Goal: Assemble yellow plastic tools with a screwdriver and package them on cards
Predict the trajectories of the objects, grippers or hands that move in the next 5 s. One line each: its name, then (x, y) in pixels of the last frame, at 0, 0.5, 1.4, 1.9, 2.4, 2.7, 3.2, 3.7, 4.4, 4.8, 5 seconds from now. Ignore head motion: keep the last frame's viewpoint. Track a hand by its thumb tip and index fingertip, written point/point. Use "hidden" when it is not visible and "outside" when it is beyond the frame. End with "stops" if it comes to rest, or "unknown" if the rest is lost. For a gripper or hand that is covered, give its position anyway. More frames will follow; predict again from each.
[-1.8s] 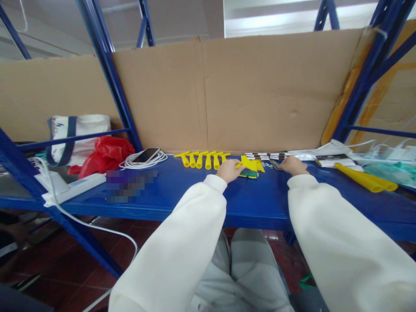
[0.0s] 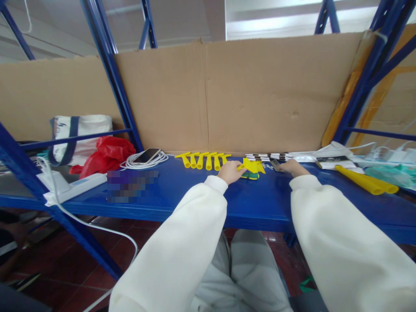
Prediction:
metal scraper blade: (276, 164) (275, 156) (249, 162) (248, 160) (249, 160) (250, 160) (250, 162) (251, 162) (251, 162) (252, 167) (252, 168)
left hand: (245, 168)/(243, 168) (244, 169)/(243, 167) (243, 168)/(242, 166) (243, 167)/(242, 166) (243, 168)/(242, 166) (242, 167)/(241, 165) (245, 169)/(244, 167) (244, 169)/(246, 161) (240, 165)/(245, 159) (243, 169)/(248, 164) (243, 170)/(248, 165)
right hand: (277, 169)/(278, 169) (273, 156)/(274, 158) (251, 167)/(261, 169) (250, 169)/(258, 170) (250, 169)/(258, 169) (250, 169)/(258, 168) (248, 168)/(257, 168) (249, 170)/(257, 169) (264, 165)/(263, 166) (260, 171)/(263, 174) (265, 170)/(265, 171)

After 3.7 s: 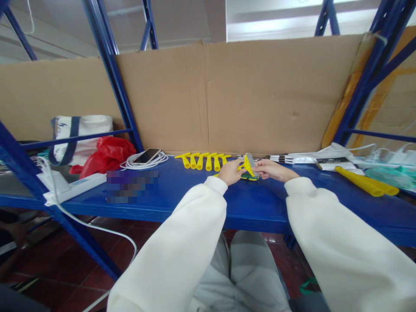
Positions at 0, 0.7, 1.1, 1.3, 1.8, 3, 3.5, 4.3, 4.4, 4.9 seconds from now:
yellow plastic clamp plate: hidden hidden (259, 167) (259, 166) (265, 158) (251, 164) stops
right hand: (249, 171)/(257, 170) (264, 166)/(263, 167) (260, 172)/(263, 175) (265, 171)/(265, 172) (273, 154)/(270, 155) (245, 161)/(253, 166) (242, 161)/(254, 166) (243, 162)/(253, 163) (243, 163)/(253, 163) (247, 160)/(252, 163)

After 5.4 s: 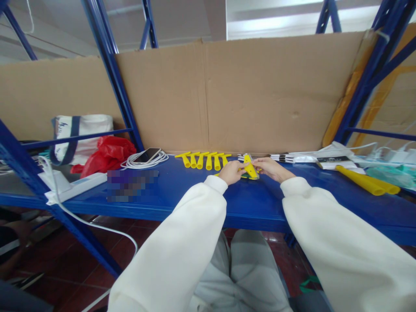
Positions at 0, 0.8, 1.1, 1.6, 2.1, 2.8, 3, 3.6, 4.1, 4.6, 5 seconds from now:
yellow plastic scraper handle: (248, 169) (249, 172) (249, 172) (251, 173) (251, 173) (251, 174) (251, 174) (248, 167) (245, 163) (244, 163) (228, 151)
metal scraper blade: hidden (256, 170) (257, 170) (259, 172) (259, 172) hidden hidden hidden hidden hidden (232, 136)
yellow plastic clamp plate: (250, 166) (252, 170) (252, 170) (254, 171) (254, 172) (254, 174) (254, 174) (251, 165) (248, 161) (248, 162) (231, 140)
left hand: (244, 170)/(250, 164) (246, 173)/(250, 170) (247, 174)/(250, 171) (249, 174)/(254, 171) (249, 176)/(253, 173) (248, 176)/(252, 174) (248, 176)/(252, 174) (246, 169)/(249, 166) (243, 166)/(245, 158) (239, 168)/(243, 156) (233, 151)/(235, 150)
right hand: (248, 164)/(251, 166) (271, 169)/(264, 167) (270, 170)/(263, 167) (266, 169)/(263, 170) (259, 164)/(259, 167) (251, 164)/(250, 167) (251, 164)/(250, 167) (251, 159)/(251, 157) (245, 163)/(248, 164) (245, 156)/(250, 162) (276, 167)/(273, 167)

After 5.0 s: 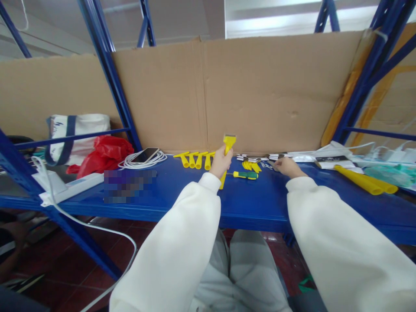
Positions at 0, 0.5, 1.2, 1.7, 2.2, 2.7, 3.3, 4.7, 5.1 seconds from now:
yellow plastic scraper handle: (227, 151) (231, 162) (235, 166) (236, 166) (235, 164) (236, 164) (237, 161) (228, 168) (228, 168)
yellow plastic clamp plate: (230, 140) (236, 153) (241, 160) (241, 159) (240, 158) (241, 157) (241, 154) (230, 157) (231, 157)
green and yellow screwdriver: (245, 175) (245, 175) (245, 175) (245, 175) (245, 175) (245, 175) (245, 175) hidden (263, 151)
left hand: (232, 150)/(234, 150) (238, 162)/(236, 161) (242, 168)/(240, 166) (242, 169)/(241, 166) (242, 167)/(241, 166) (244, 167)/(243, 166) (243, 165)/(242, 164) (235, 165)/(232, 162) (236, 166)/(234, 163)
right hand: (276, 167)/(272, 166) (271, 170)/(269, 171) (265, 168)/(266, 170) (269, 169)/(264, 172) (250, 159)/(254, 156) (244, 163)/(249, 160) (246, 158)/(246, 157) unknown

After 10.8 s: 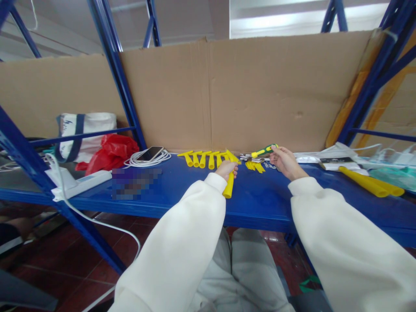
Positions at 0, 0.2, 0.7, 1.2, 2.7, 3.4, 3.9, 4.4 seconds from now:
yellow plastic scraper handle: (231, 170) (231, 170) (232, 170) (232, 170) (230, 170) (232, 171) (244, 165) (251, 170)
yellow plastic clamp plate: (233, 158) (233, 158) (233, 157) (233, 158) (229, 157) (237, 154) (248, 162) (255, 168)
green and yellow screwdriver: (263, 152) (263, 153) (262, 150) (262, 153) (275, 147) (247, 175) (251, 175) (251, 175)
left hand: (240, 165)/(237, 162) (239, 165)/(237, 162) (237, 165)/(237, 162) (238, 164)/(237, 163) (235, 164)/(235, 162) (239, 164)/(239, 153) (243, 171)/(253, 164) (246, 174)/(254, 169)
right hand: (268, 144)/(274, 150) (269, 143)/(273, 148) (269, 141)/(272, 150) (270, 141)/(272, 149) (284, 138)/(289, 148) (254, 172)/(256, 172) (274, 170)/(265, 166) (271, 169)/(265, 169)

